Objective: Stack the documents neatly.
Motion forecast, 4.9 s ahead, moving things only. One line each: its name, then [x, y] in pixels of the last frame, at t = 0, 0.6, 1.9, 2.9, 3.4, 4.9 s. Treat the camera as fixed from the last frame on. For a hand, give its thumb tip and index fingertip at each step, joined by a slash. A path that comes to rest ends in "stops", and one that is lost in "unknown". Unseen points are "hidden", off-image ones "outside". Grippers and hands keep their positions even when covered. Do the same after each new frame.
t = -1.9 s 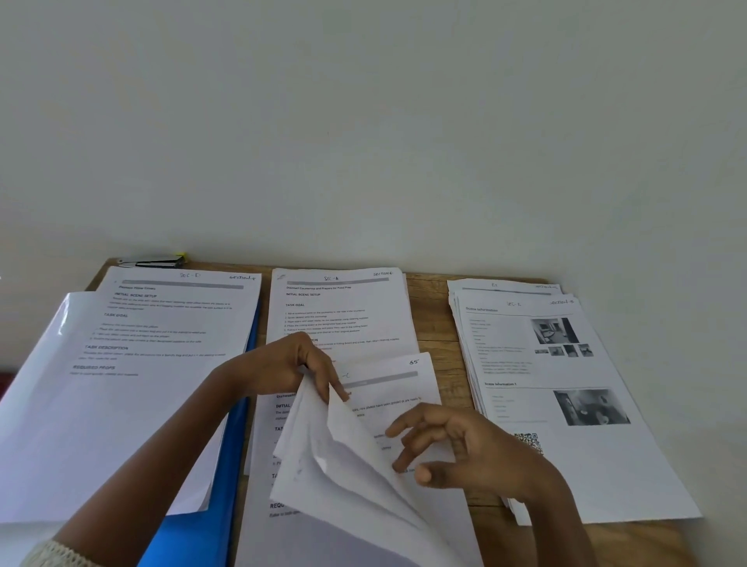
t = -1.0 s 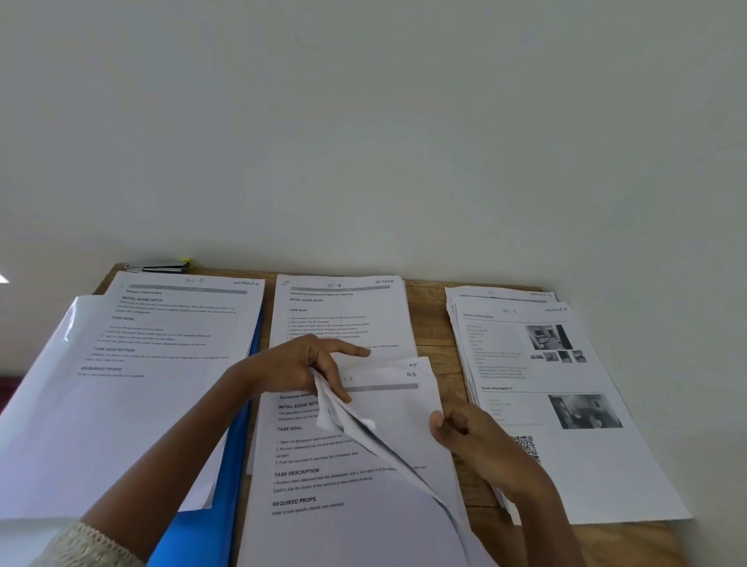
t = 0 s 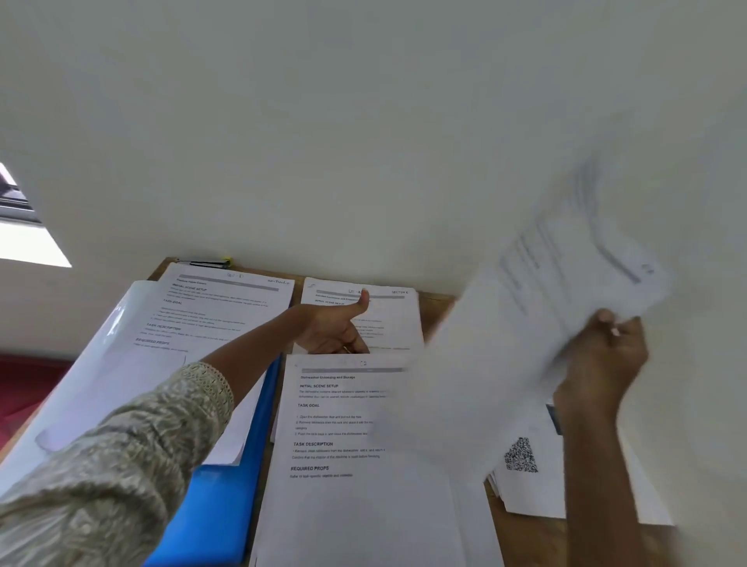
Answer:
stack of printed text pages: [356, 468] [365, 467] [364, 465] [365, 464] [369, 459] [401, 424]
printed text sheet: [514, 327] [354, 461] hidden hidden hidden hidden
printed text sheet: hidden hidden [442, 421] [380, 459] [369, 462] hidden
left hand: [369, 303]/[366, 368] [376, 290]/[362, 361] [357, 378]/[375, 370] [384, 302]/[362, 339] [352, 383]/[366, 384] [376, 339]/[370, 307]
right hand: [622, 310]/[613, 313] [416, 392]/[422, 373] [466, 369]/[477, 385] [444, 388]/[442, 370] [409, 404]/[450, 377] [465, 364]/[468, 319]

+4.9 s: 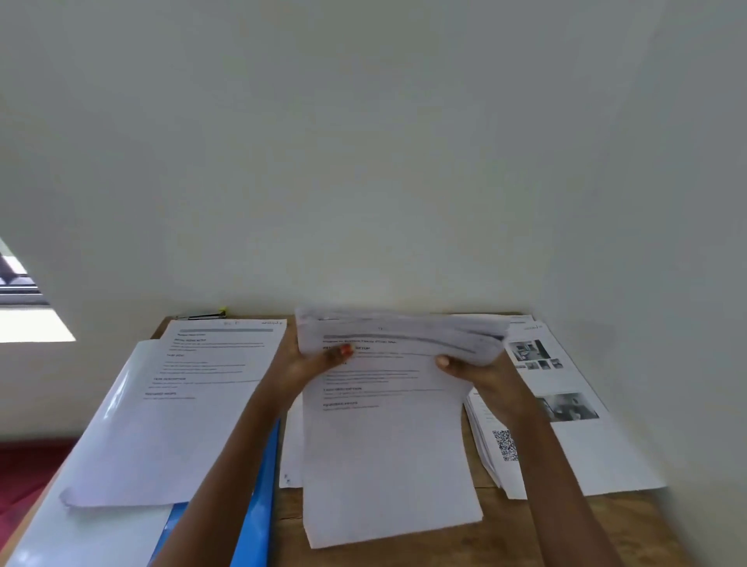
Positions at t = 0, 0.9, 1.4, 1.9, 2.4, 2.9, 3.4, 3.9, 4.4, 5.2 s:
stack of printed text pages: [391, 421] [388, 292] [377, 300] [355, 285] [310, 275] [377, 329] [396, 366] [396, 378] [402, 381] [463, 374]
stack of pages with photos and QR code: [549, 400] [549, 400] [549, 400] [549, 400] [549, 400] [549, 400] [528, 401] [520, 402] [518, 396] [614, 255]
stack of text pages with a marked corner: [293, 444] [293, 444] [293, 444] [293, 444] [356, 396] [354, 383] stops
left hand: [357, 346]/[351, 325] [352, 287]/[349, 280] [350, 325]/[348, 291] [321, 295]/[319, 277] [271, 286]/[272, 269] [347, 325]/[352, 320] [370, 351]/[373, 344] [367, 357]/[370, 350] [372, 358]/[375, 351] [429, 355]/[437, 348]
right hand: [437, 359]/[437, 322] [415, 310]/[431, 300] [408, 324]/[416, 315] [453, 289]/[426, 291] [401, 383]/[418, 370] [517, 357]/[514, 346] [521, 381]/[578, 376] [527, 372]/[579, 378] [542, 367]/[568, 374] [653, 230]/[673, 223]

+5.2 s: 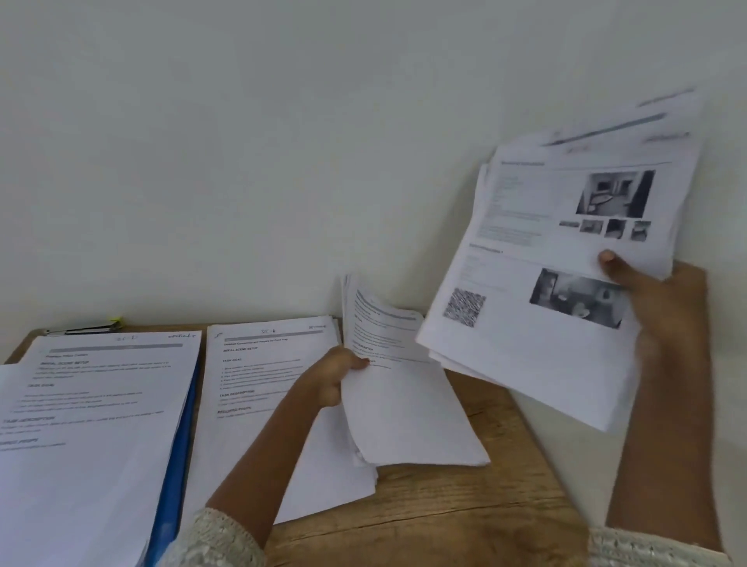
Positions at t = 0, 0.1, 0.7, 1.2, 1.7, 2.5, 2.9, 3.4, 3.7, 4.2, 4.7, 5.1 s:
stack of printed text pages: [403, 392] [429, 392] [444, 429] [447, 384] stops
stack of pages with photos and QR code: [558, 275] [548, 281] [455, 293] [314, 288] [283, 333] [280, 309] [292, 319] [293, 524] [281, 553] [288, 539] [295, 533] [298, 530]
left hand: [367, 371]/[376, 362] [388, 372]/[398, 366] [359, 357]/[375, 351] [276, 295]/[268, 272] [251, 316]/[246, 279] [258, 316]/[255, 292] [256, 298]/[262, 271] [253, 409]/[254, 388] [258, 427]/[262, 378] [260, 413]/[252, 395] [291, 424]/[290, 383] [299, 419]/[300, 392]
right hand: [595, 251]/[611, 242] [580, 259]/[589, 255] [494, 289]/[496, 278] [362, 305]/[382, 301] [363, 326]/[372, 299] [324, 313]/[343, 292] [353, 299]/[358, 285] [335, 466]/[340, 441] [361, 408]/[382, 375] [343, 390]/[344, 385] [337, 405]/[338, 396] [345, 405]/[343, 392]

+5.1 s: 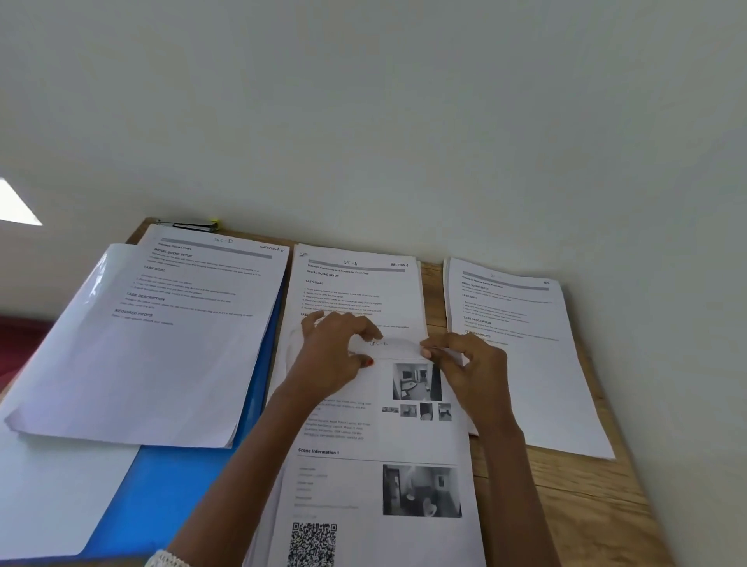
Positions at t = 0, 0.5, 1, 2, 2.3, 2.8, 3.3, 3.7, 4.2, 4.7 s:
left hand: [374, 352]/[378, 326] [373, 361]/[375, 361] [377, 379]/[371, 381] [380, 401]/[378, 382] [382, 396]/[375, 388] [383, 397]/[375, 382] [380, 403]/[375, 389] [382, 401]/[377, 385] stops
right hand: [425, 350]/[426, 337] [437, 361]/[429, 360] [417, 352]/[424, 331] [406, 352]/[414, 337] [416, 361]/[422, 351] [418, 378]/[430, 394] [417, 354]/[424, 345] [416, 357]/[430, 331] [416, 372]/[421, 367] [446, 329]/[431, 347]

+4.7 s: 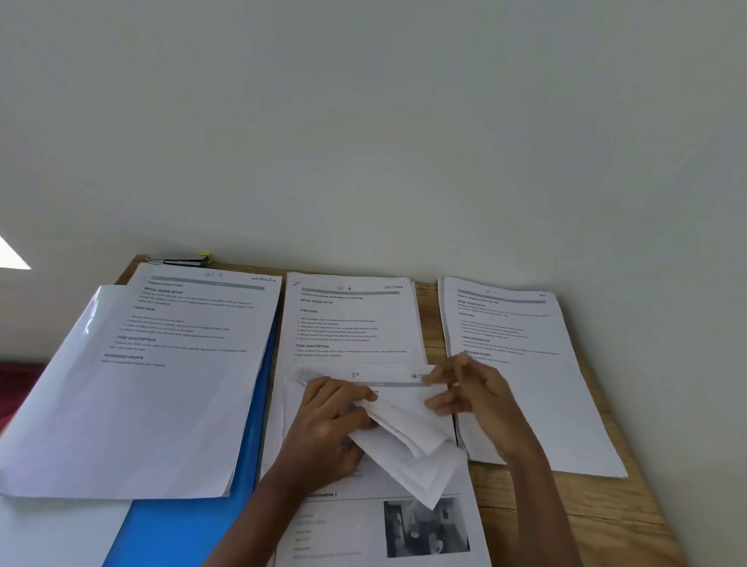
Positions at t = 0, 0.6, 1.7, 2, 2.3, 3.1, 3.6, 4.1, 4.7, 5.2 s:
left hand: [385, 431]/[379, 413] [386, 434]/[376, 418] [385, 426]/[379, 420] [385, 428]/[377, 414] [385, 436]/[377, 420] [385, 445]/[376, 428] [375, 408]/[380, 400] [375, 415]/[371, 409] [376, 411]/[374, 386] [364, 433]/[369, 420]
right hand: [443, 356]/[430, 373] [413, 398]/[425, 385] [412, 433]/[409, 422] [419, 416]/[404, 403] [430, 440]/[412, 395] [433, 380]/[445, 356] [430, 369]/[433, 365] [443, 394]/[427, 374] [434, 409]/[425, 413] [416, 364]/[419, 350]

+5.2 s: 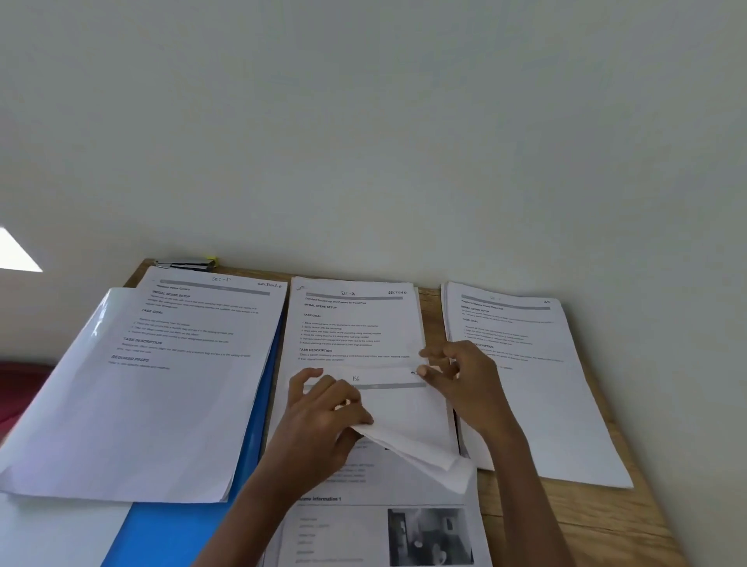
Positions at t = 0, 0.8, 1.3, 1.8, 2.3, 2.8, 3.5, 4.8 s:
printed text sheet: hidden [409, 406] [402, 407] [404, 409] [455, 425] [648, 245] [418, 390] [411, 431]
left hand: [365, 437]/[370, 424] [361, 432]/[371, 429] [362, 435]/[370, 431] [363, 433]/[370, 427] [359, 425]/[369, 400] [351, 416]/[355, 411] [367, 409]/[362, 388] [374, 448]/[378, 417]
right hand: [418, 369]/[421, 354] [431, 378]/[425, 361] [411, 391]/[415, 365] [413, 410]/[417, 379] [450, 370]/[452, 369] outside [441, 380]/[446, 379] [415, 396]/[446, 411]

